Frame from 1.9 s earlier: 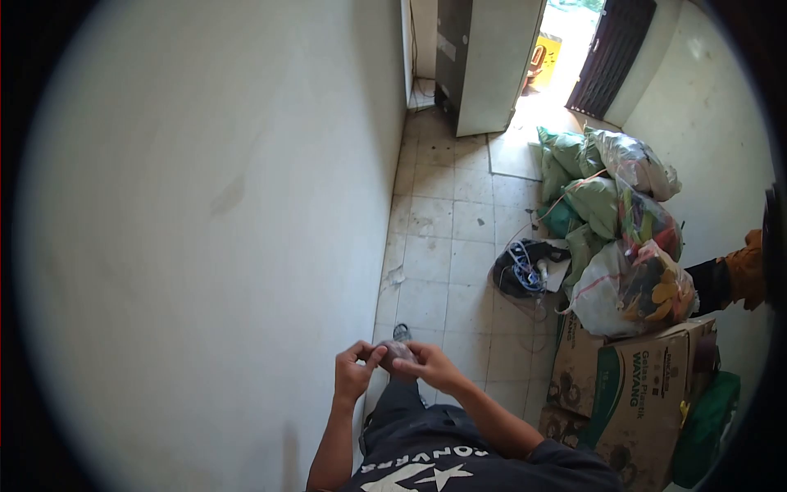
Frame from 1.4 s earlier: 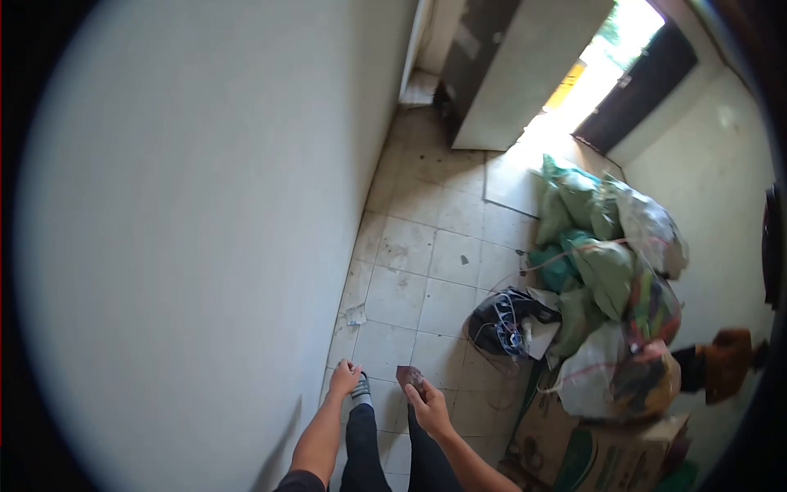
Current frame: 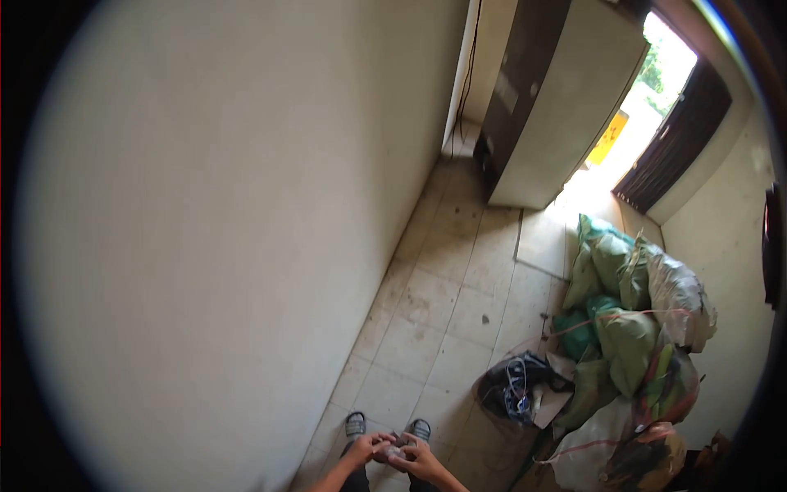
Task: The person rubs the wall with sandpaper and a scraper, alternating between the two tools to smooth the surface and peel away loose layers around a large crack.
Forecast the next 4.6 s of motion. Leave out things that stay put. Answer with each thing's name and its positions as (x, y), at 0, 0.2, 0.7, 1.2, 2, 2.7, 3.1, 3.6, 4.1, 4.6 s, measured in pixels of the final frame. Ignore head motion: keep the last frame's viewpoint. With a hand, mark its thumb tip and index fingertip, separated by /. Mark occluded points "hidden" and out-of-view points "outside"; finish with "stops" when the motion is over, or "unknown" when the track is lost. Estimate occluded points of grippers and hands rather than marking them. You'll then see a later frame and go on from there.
worn reddish-brown sandpaper piece: (391, 453) (391, 473) outside outside outside outside hidden hidden hidden hidden
left hand: (388, 443)/(391, 441) (378, 459)/(389, 454) outside outside unknown
right hand: (391, 460)/(398, 454) (402, 471)/(399, 470) outside outside outside outside unknown

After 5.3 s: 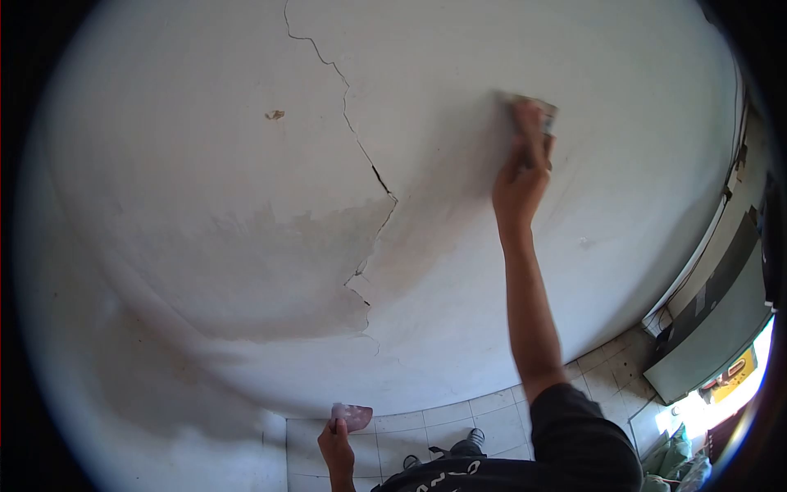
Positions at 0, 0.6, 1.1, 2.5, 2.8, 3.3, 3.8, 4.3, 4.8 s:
brown sandpaper with printed beige backing: (530, 125) (369, 269) (414, 207) (389, 297) (575, 149) (484, 263) (393, 346) (451, 221) (434, 438)
worn reddish-brown sandpaper piece: (352, 417) (354, 417) (353, 417) (363, 411) (356, 417) (372, 411) (377, 421) (382, 418) (336, 436)
left hand: (341, 419)/(349, 421) (340, 419)/(349, 421) (339, 417)/(348, 417) (349, 411)/(358, 411) (340, 418)/(347, 411) (353, 412)/(363, 407) (362, 424)/(367, 416) (370, 416)/(368, 412) (325, 434)/(321, 431)
right hand: (487, 156)/(477, 117) (386, 270)/(352, 272) (421, 212)/(397, 199) (405, 308)/(381, 306) (557, 167)/(563, 138) (484, 289)/(472, 266) (390, 365)/(373, 351) (439, 247)/(432, 214) (433, 431)/(429, 430)

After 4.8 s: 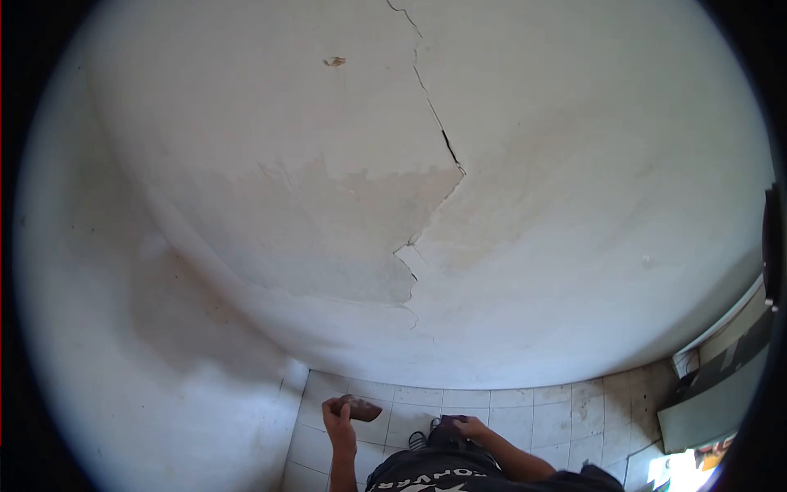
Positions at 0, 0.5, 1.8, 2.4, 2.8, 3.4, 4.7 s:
brown sandpaper with printed beige backing: (453, 427) (475, 336) (406, 341) (423, 298) (426, 295) (422, 284) (429, 299)
worn reddish-brown sandpaper piece: (357, 408) (422, 387) (380, 329) (392, 296) (393, 293) (392, 288) (400, 300)
left hand: (346, 405)/(343, 400) (438, 348)/(444, 354) (399, 327)/(403, 325) (417, 281)/(406, 289) (413, 276)/(404, 289) (413, 269)/(397, 285) (417, 283)/(403, 303)
right hand: (454, 420)/(450, 417) (478, 352)/(475, 336) (417, 334)/(417, 324) (429, 284)/(440, 284) (431, 279)/(438, 279) (447, 286)/(454, 282) (461, 308)/(466, 312)

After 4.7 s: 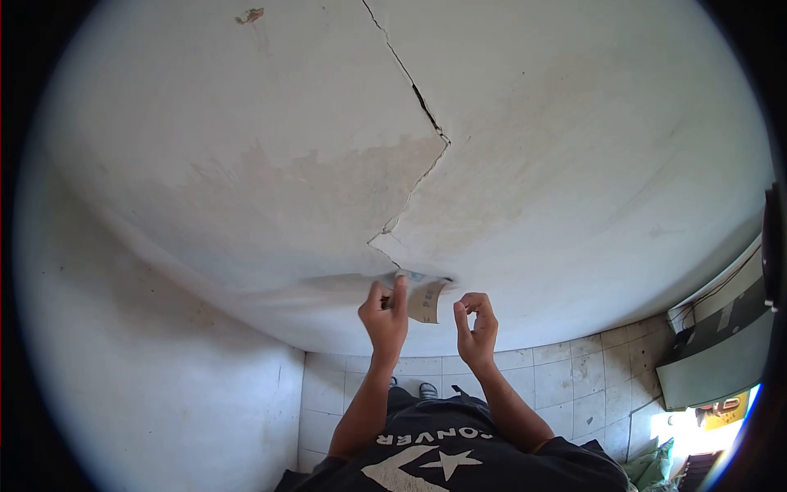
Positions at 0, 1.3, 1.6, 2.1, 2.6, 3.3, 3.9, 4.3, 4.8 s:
brown sandpaper with printed beige backing: (419, 298) (425, 279) (414, 268) (424, 267) (421, 250) (426, 259) (419, 254) (440, 278) (437, 278)
worn reddish-brown sandpaper piece: (385, 303) (405, 318) (394, 311) (397, 314) (401, 300) (406, 306) (401, 301) (418, 319) (384, 288)
left hand: (403, 281)/(390, 305) (400, 257)/(388, 288) (387, 248)/(377, 282) (401, 248)/(387, 279) (399, 234)/(390, 272) (399, 248)/(387, 286) (388, 244)/(378, 282) (420, 252)/(403, 284) (409, 255)/(391, 291)
right hand: (458, 304)/(463, 308) (466, 325)/(468, 330) (464, 318)/(466, 323) (463, 320)/(464, 325) (457, 327)/(460, 329) (470, 323)/(471, 327) (488, 330)/(489, 335) (481, 333)/(483, 334) (489, 323)/(493, 326)

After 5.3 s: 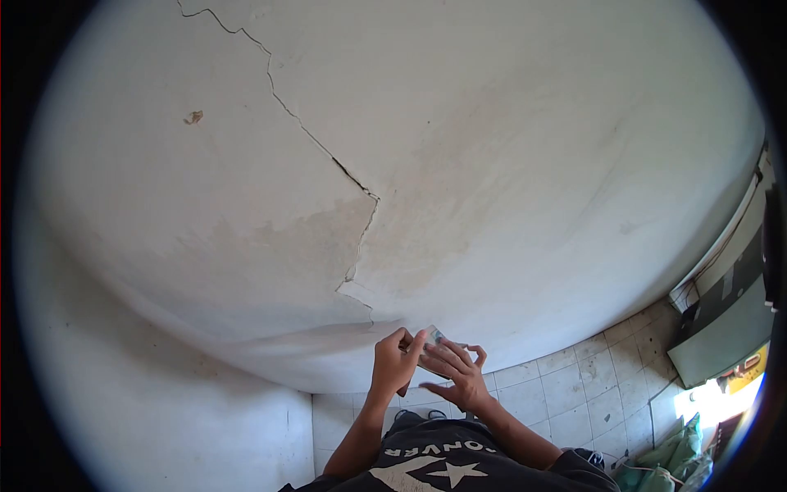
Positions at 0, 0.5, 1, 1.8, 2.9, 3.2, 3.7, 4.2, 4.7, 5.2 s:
brown sandpaper with printed beige backing: (435, 348) (459, 340) (399, 243) (388, 238) (362, 298) (364, 300) (364, 269) (354, 286) (368, 249) (350, 286)
worn reddish-brown sandpaper piece: (403, 384) (343, 370) (238, 335) (232, 338) (234, 341) stops
left hand: (426, 335)/(413, 350) (337, 320)/(366, 330) (214, 302)/(239, 305) (221, 314)/(245, 320) (223, 314)/(244, 319) (223, 315)/(243, 321) (229, 316)/(247, 324) (239, 318)/(255, 324) (244, 323)/(257, 327) (241, 324)/(255, 327)
right hand: (424, 390)/(428, 357) (447, 338)/(445, 315) (392, 267)/(378, 217) (381, 261)/(369, 206) (356, 316)/(348, 276) (358, 323)/(351, 282) (356, 286)/(348, 244) (344, 296)/(338, 267) (350, 253)/(355, 221) (342, 289)/(351, 259)

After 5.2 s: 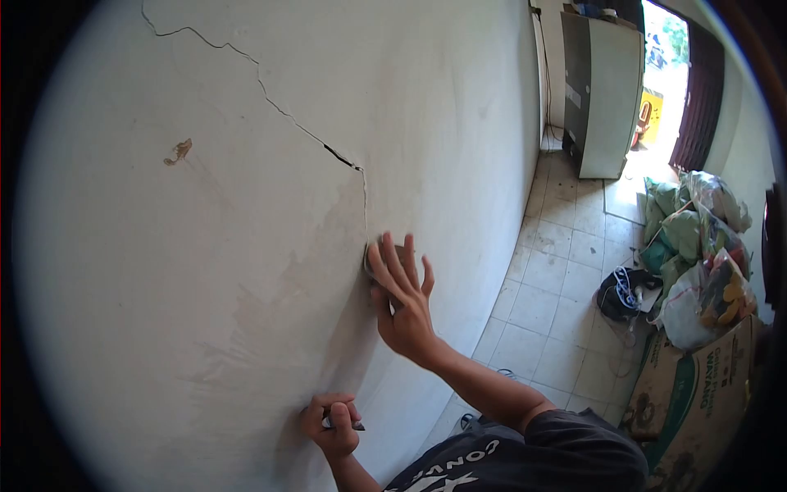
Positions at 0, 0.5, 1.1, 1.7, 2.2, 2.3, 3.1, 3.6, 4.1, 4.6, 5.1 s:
brown sandpaper with printed beige backing: (387, 268) (402, 210) (399, 252) (393, 175) (389, 200) (391, 306) (444, 326) (414, 263) (407, 264) (404, 259) (415, 191)
worn reddish-brown sandpaper piece: (350, 426) (342, 422) (345, 420) (346, 419) (345, 421) (345, 420) (362, 421) (361, 416) (354, 418) (355, 417) (355, 385)
left hand: (338, 402)/(346, 400) (348, 403)/(354, 401) (350, 400)/(352, 396) (352, 398)/(352, 396) (350, 399)/(353, 399) (351, 400)/(353, 398) (356, 397)/(355, 396) (360, 398)/(357, 396) (362, 405)/(360, 399) (360, 407)/(360, 400) (321, 370)/(337, 372)
right hand: (380, 285)/(373, 243) (386, 227)/(392, 181) (391, 272)/(387, 226) (373, 197)/(381, 141) (360, 219)/(376, 161) (375, 327)/(374, 285) (441, 333)/(436, 313) (413, 288)/(406, 247) (420, 289)/(395, 251) (404, 288)/(394, 243) (401, 223)/(405, 176)

